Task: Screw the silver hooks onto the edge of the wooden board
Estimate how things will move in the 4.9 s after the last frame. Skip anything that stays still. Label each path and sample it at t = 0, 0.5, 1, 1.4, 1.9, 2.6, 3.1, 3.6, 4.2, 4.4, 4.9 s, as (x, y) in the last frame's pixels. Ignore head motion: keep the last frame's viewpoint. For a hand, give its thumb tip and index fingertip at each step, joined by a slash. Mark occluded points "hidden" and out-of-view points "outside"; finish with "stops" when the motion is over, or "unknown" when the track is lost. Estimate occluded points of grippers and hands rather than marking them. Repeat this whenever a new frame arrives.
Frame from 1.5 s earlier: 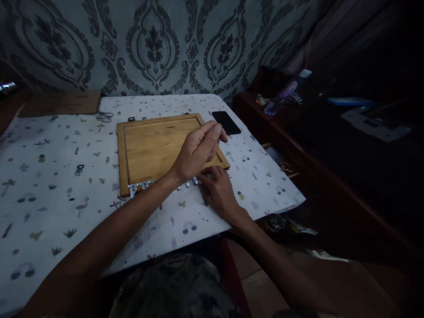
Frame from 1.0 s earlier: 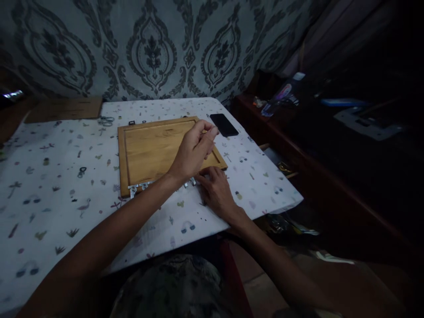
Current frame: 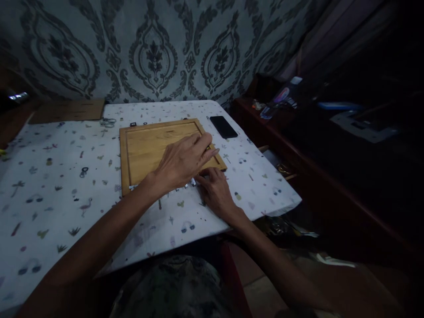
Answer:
yellow-handled screwdriver: hidden (203, 151) (202, 151) (203, 150) (202, 151) (197, 156) (196, 158) (195, 156) (198, 157) (198, 155) (199, 153)
left hand: (215, 148)/(206, 149) (207, 152)/(203, 148) (207, 150)/(205, 146) (205, 148)/(204, 144) (205, 149)/(203, 145) (200, 149)/(201, 150) (205, 150)/(198, 152) (202, 151)/(195, 150) (203, 154)/(201, 153) (203, 151)/(201, 147) (205, 145)/(199, 144)

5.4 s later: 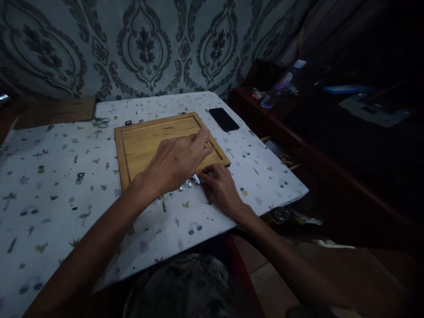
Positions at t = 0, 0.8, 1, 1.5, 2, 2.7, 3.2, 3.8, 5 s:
left hand: (207, 148)/(202, 145) (205, 153)/(200, 157) (200, 143)/(198, 143) (201, 147)/(197, 145) (202, 150)/(199, 148) (204, 146)/(202, 150) (206, 147)/(203, 147) (206, 150)/(200, 151) (207, 150)/(204, 145)

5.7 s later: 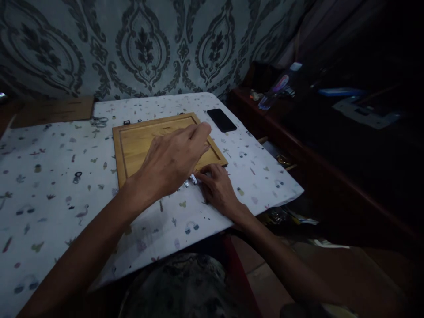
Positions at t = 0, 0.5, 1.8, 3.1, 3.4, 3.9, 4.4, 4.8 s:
yellow-handled screwdriver: hidden hidden hidden (200, 153) (197, 152) (192, 151) hidden hidden
left hand: (204, 145)/(200, 144) (202, 147)/(199, 146) (202, 150)/(201, 152) (227, 118)/(220, 138) (222, 120)/(217, 140) (205, 110)/(207, 131) (213, 119)/(212, 139) (214, 122)/(213, 141)

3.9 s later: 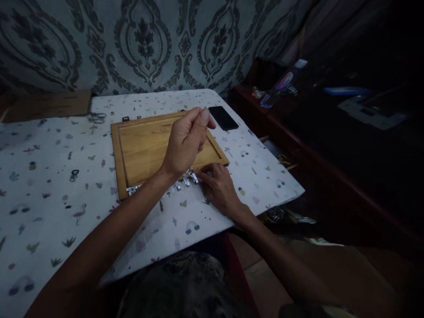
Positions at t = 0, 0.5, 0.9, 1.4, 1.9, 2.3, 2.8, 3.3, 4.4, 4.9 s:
left hand: (211, 106)/(211, 130) (218, 117)/(216, 137) (220, 119)/(217, 140) (231, 137)/(233, 139) (214, 115)/(213, 123) (214, 121)/(215, 127) (215, 116)/(217, 125) (232, 119)/(225, 132) (226, 126)/(225, 134) (230, 119)/(224, 131)

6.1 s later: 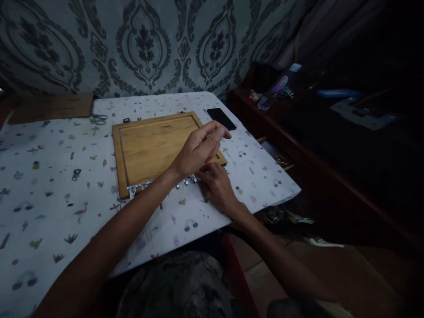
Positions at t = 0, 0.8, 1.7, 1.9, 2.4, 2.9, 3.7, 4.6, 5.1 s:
yellow-handled screwdriver: hidden (192, 153) (195, 156) hidden hidden hidden hidden (201, 156) (198, 154)
left hand: (233, 124)/(228, 141) (211, 105)/(211, 125) (220, 123)/(218, 133) (219, 122)/(213, 130) (223, 117)/(220, 129) (222, 116)/(215, 128) (223, 111)/(216, 130) (227, 126)/(218, 140) (216, 115)/(210, 128)

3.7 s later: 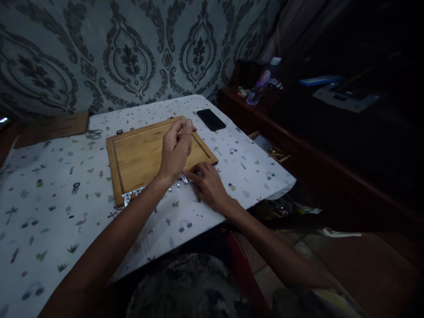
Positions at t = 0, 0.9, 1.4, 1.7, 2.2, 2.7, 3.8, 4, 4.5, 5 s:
left hand: (193, 116)/(193, 133) (196, 130)/(194, 142) (187, 120)/(187, 131) (205, 122)/(203, 139) (190, 113)/(194, 133) (198, 120)/(197, 136) (182, 147)/(186, 139) (184, 149)/(187, 142) (185, 151)/(190, 146) (183, 155)/(192, 151)

